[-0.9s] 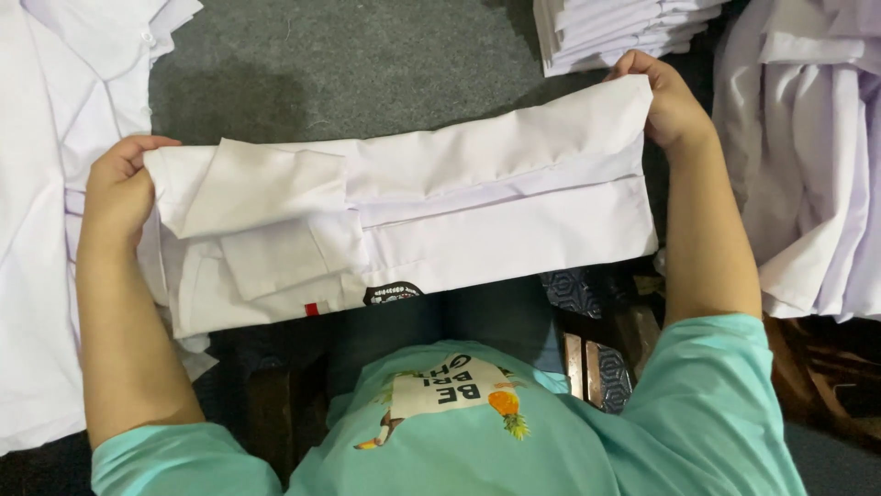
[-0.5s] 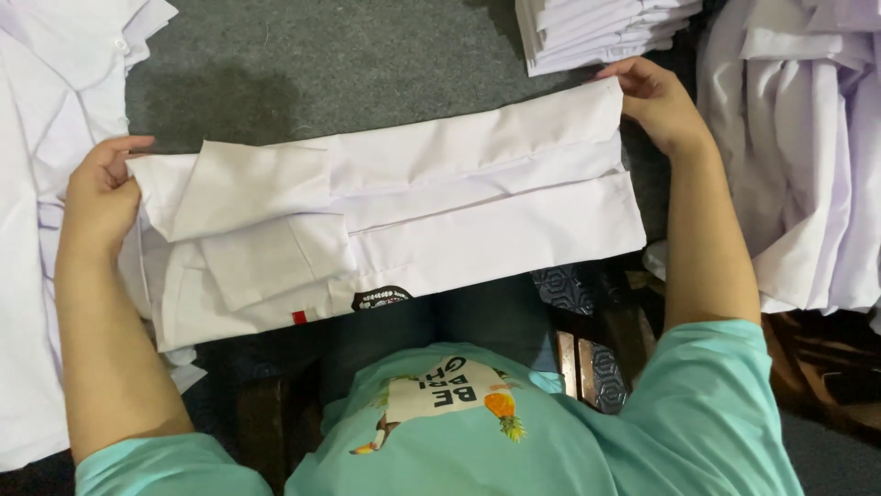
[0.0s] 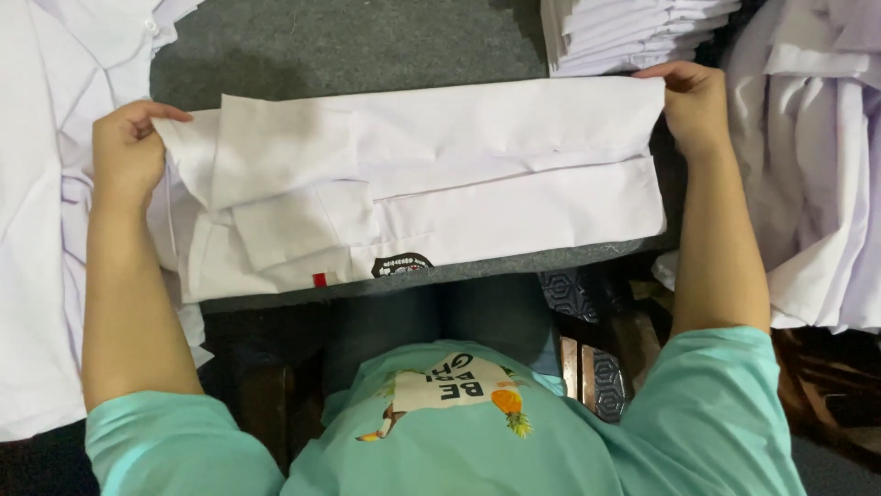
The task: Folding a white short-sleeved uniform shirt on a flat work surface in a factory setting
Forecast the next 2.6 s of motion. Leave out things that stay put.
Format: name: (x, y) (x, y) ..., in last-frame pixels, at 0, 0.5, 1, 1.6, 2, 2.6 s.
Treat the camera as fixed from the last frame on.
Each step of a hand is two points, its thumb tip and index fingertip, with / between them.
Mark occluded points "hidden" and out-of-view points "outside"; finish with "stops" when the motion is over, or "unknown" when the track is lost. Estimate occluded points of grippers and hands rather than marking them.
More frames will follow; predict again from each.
left hand: (175, 139)/(187, 121) (207, 157)/(170, 141) (195, 177)/(206, 144) (254, 174)/(236, 176) (207, 232)/(238, 224) (190, 144)/(151, 117)
right hand: (640, 88)/(638, 76) (623, 123)/(638, 144) (624, 135)/(641, 121) (642, 109)/(652, 114) (669, 111)/(647, 111) (648, 110)/(646, 118)

